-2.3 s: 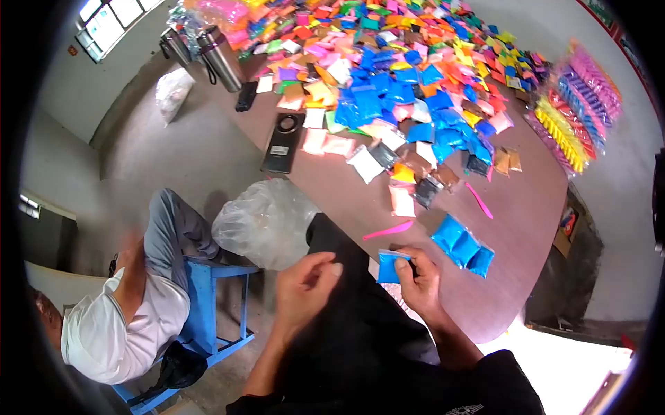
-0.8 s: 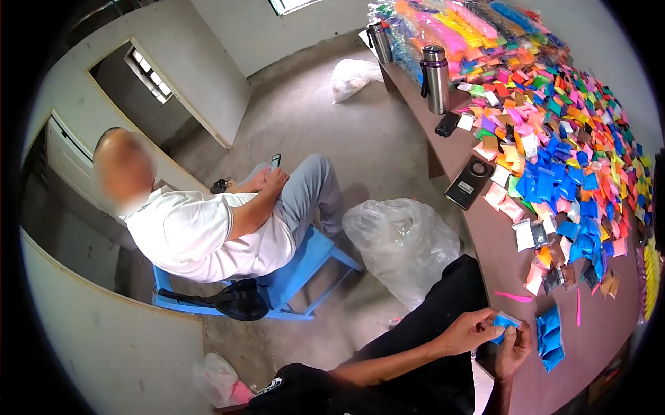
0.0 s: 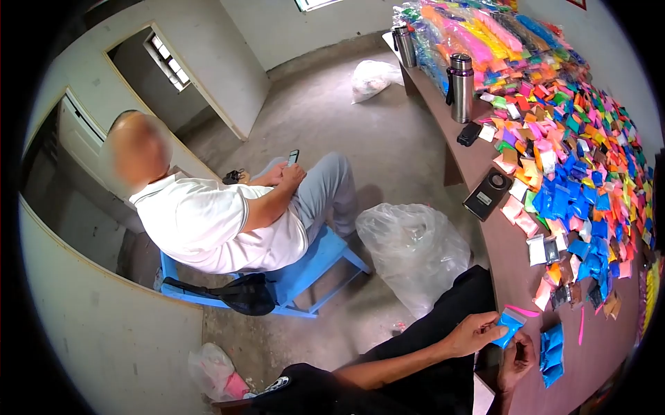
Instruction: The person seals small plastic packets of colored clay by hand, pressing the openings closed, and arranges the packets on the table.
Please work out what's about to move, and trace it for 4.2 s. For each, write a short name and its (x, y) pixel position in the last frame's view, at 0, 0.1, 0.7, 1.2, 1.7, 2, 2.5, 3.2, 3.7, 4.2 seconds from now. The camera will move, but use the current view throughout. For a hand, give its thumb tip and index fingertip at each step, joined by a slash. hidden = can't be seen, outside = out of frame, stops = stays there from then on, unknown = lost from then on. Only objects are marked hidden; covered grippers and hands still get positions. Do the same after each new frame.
blue clay packet: (509, 327) (508, 328) (508, 342) (511, 341) (510, 341) (509, 340) (507, 341) stops
left hand: (504, 330)/(497, 333) (503, 331)/(492, 336) (506, 344)/(493, 344) (506, 345)/(498, 347) (504, 348)/(503, 347) (503, 348)/(502, 346) (505, 343)/(503, 341) stops
right hand: (512, 341)/(513, 335) (514, 341)/(512, 337) (519, 343)/(512, 344) (518, 342)/(512, 342) (519, 342)/(514, 342) (517, 343)/(510, 343) (517, 342)/(513, 337) (511, 343)/(507, 343) (489, 354)/(508, 339) (488, 357)/(511, 339)

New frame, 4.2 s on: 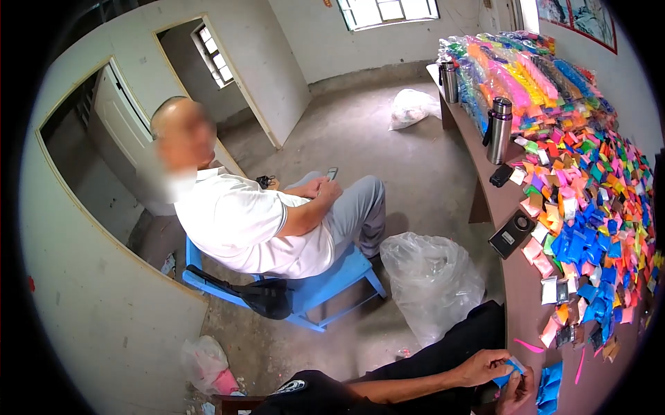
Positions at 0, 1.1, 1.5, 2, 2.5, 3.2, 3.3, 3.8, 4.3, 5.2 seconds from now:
blue clay packet: (507, 372) (514, 369) (512, 371) (508, 375) (514, 379) (511, 385) (511, 385) (514, 383) (518, 380) (522, 378)
left hand: (509, 368)/(508, 368) (507, 377)/(503, 378) (510, 376)/(511, 373) (507, 371)/(507, 369) (515, 374)/(515, 371) (518, 374)/(518, 373) (518, 374)/(517, 373) (518, 375)/(520, 374) (519, 378)/(521, 375) (514, 386)/(515, 382)
right hand: (492, 385)/(515, 369) (520, 372)/(522, 366) (516, 372)/(519, 368) (514, 375)/(518, 370) (521, 380)/(525, 375) (523, 381)/(522, 381) (523, 380)/(522, 380) (523, 382)/(523, 380) (530, 380)/(526, 379) (528, 380)/(529, 374)

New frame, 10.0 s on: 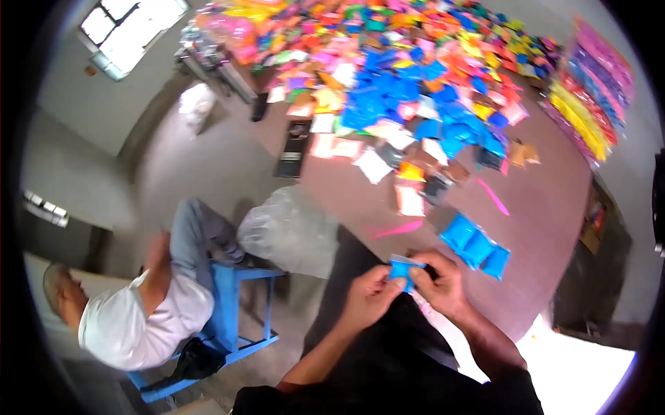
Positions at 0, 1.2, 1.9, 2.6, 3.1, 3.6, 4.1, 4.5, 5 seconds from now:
blue clay packet: (404, 273) (407, 276) (411, 268) (412, 273) (404, 281) (405, 280) (405, 278) (432, 286) (464, 294)
left hand: (402, 283)/(404, 274) (401, 277)/(401, 273) (408, 285)/(412, 280) (406, 287)/(407, 272) (401, 276)/(403, 272) (402, 269)/(402, 269) (406, 276)/(405, 273) (426, 297)/(428, 287) (454, 304)/(457, 295)
right hand: (411, 273)/(414, 263) (411, 272)/(412, 268) (420, 267)/(420, 263) (417, 269)/(417, 265) (413, 275)/(413, 267) (412, 274)/(413, 265) (416, 274)/(417, 262) (445, 287)/(447, 278) (481, 296)/(477, 293)

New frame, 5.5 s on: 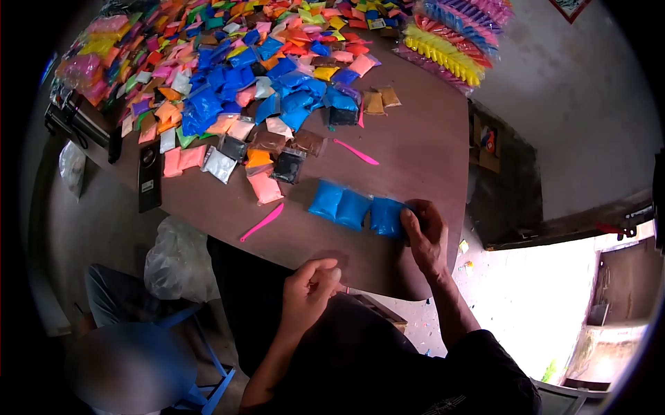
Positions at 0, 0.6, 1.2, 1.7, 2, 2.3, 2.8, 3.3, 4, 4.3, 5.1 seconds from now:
blue clay packet: (268, 108) (268, 108) (268, 108) (268, 108) (268, 108) (268, 108) (252, 105) (245, 182) (229, 271) (243, 262) (301, 265)
left hand: (337, 273)/(335, 263) (335, 270)/(335, 263) (333, 272)/(333, 264) (233, 229)/(232, 232) (217, 201)/(219, 207) (221, 190)/(222, 200) (219, 191)/(219, 203) (212, 196)/(214, 206) (215, 266)/(228, 261) (224, 267)/(231, 258) (295, 261)/(294, 253)
right hand: (407, 212)/(407, 207) (400, 215)/(410, 200) (396, 227)/(399, 220) (342, 264)/(340, 257) (321, 207)/(317, 199) (292, 118)/(289, 110) (259, 107)/(252, 98) (251, 184)/(245, 174) (225, 288)/(219, 271) (248, 268)/(245, 266) (312, 256)/(308, 255)

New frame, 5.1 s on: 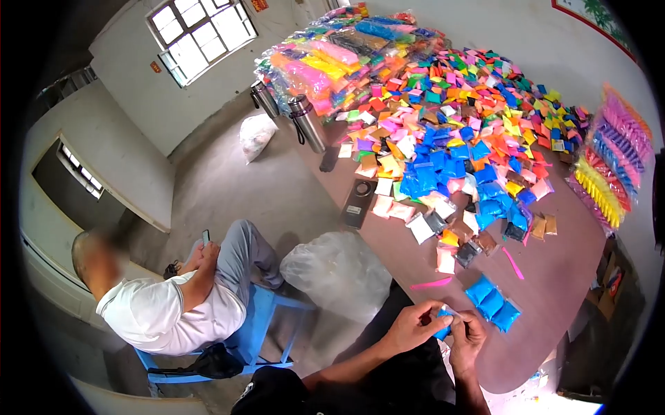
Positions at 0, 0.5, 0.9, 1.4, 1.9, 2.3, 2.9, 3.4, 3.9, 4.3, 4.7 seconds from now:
blue clay packet: (443, 323) (443, 325) (437, 323) (441, 318) (423, 323) (416, 320) (404, 321) (403, 326) (403, 326) (409, 322) (409, 322)
left hand: (445, 317)/(446, 313) (443, 323)/(435, 324) (431, 321)/(422, 325) (432, 324)/(426, 325) (424, 314)/(424, 315) (410, 311)/(415, 311) (406, 316)/(409, 315) (406, 322)/(409, 321) (405, 330)/(406, 326) stops
right hand: (455, 320)/(453, 318) (457, 319)/(452, 317) (448, 316)/(446, 312) (454, 311)/(450, 308) (434, 324)/(439, 309) (422, 313)/(423, 310) (414, 314)/(413, 311) (413, 318)/(412, 317) (413, 320)/(410, 318) (415, 319)/(414, 315) (416, 320)/(415, 314)

